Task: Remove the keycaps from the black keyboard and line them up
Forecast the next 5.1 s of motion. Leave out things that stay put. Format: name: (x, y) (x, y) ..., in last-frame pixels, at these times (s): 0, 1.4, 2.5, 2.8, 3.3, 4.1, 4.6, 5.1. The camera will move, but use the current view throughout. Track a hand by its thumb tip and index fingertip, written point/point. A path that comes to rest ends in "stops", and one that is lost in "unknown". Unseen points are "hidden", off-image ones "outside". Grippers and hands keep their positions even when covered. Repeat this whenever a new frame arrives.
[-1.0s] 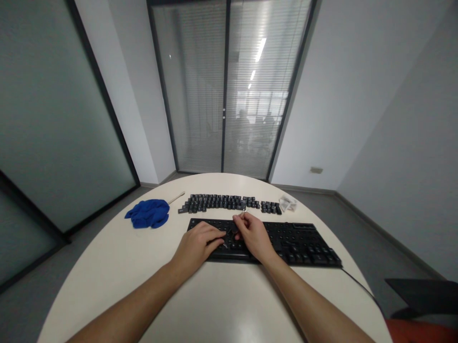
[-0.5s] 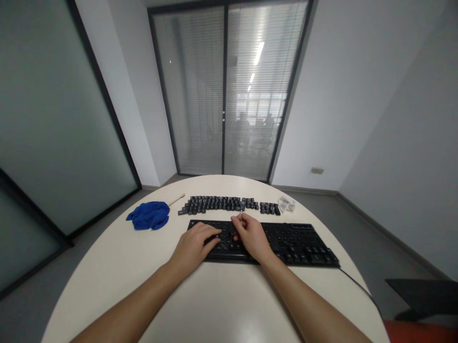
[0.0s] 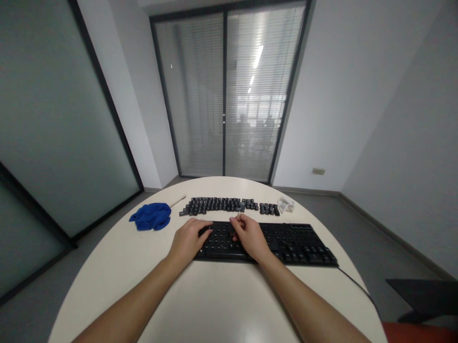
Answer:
black keycap: (210, 227) (210, 209) (207, 212) stops
left hand: (208, 231)/(212, 225) (210, 212)/(212, 211) (218, 234)/(220, 231) (223, 243)/(224, 235) (224, 248)/(228, 235) stops
right hand: (231, 218)/(235, 228) (230, 218)/(234, 228) (232, 216)/(235, 228) (239, 212)/(240, 223) (235, 216)/(239, 227) (224, 231)/(229, 238) (233, 220)/(235, 229) (234, 219)/(234, 227)

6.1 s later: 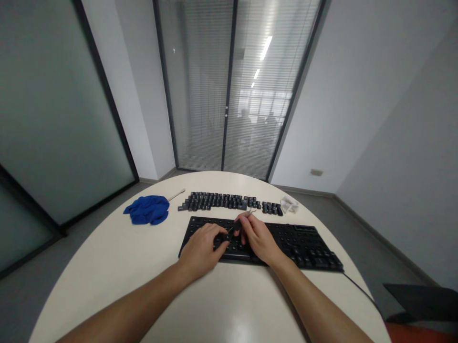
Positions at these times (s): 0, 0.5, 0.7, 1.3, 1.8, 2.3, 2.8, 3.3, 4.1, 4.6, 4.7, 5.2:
black keycap: (228, 238) (228, 239) (229, 241) (230, 243) (230, 244) (231, 244) (230, 242) (228, 240) (219, 222) (215, 207) stops
left hand: (226, 242)/(228, 236) (225, 245)/(230, 234) (227, 246)/(234, 239) (229, 246)/(234, 244) (227, 245)/(234, 244) (228, 246)/(234, 245) (226, 246)/(232, 243) (225, 244)/(232, 240) (219, 225)/(221, 222) (214, 209)/(217, 207) stops

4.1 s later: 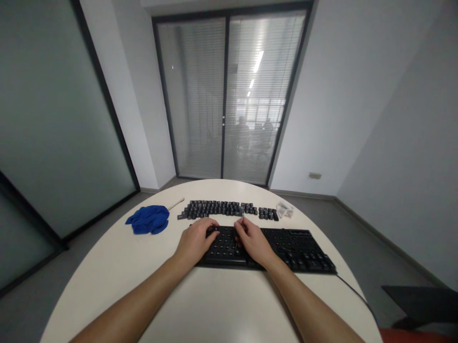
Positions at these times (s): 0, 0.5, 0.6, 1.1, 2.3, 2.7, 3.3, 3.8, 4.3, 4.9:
black keycap: (215, 229) (213, 215) stops
left hand: (216, 232)/(218, 228) (211, 217)/(214, 214) (211, 217)/(214, 215) (210, 217)/(213, 214) (230, 250)/(227, 233) (226, 249)/(227, 234) (224, 249)/(225, 234) (224, 249)/(225, 233) (225, 250)/(226, 234) (228, 251)/(230, 245)
right hand: (235, 223)/(237, 231) (236, 223)/(236, 232) (236, 223)/(236, 232) (236, 224)/(236, 232) (244, 218)/(244, 228) (236, 224)/(239, 234) (232, 230)/(234, 237) (231, 230)/(234, 238) (232, 233)/(234, 239) (233, 228)/(236, 237)

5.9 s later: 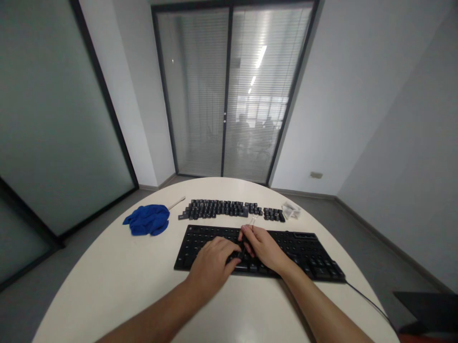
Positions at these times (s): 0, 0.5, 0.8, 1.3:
black keycap: (238, 254) (239, 255) (236, 249) (233, 244)
left hand: (237, 260)/(241, 254) (237, 258)/(241, 255) (233, 252)/(237, 251) (232, 245)/(236, 244)
right hand: (242, 226)/(239, 240) (242, 226)/(239, 240) (240, 229)/(240, 239) (238, 234)/(239, 236)

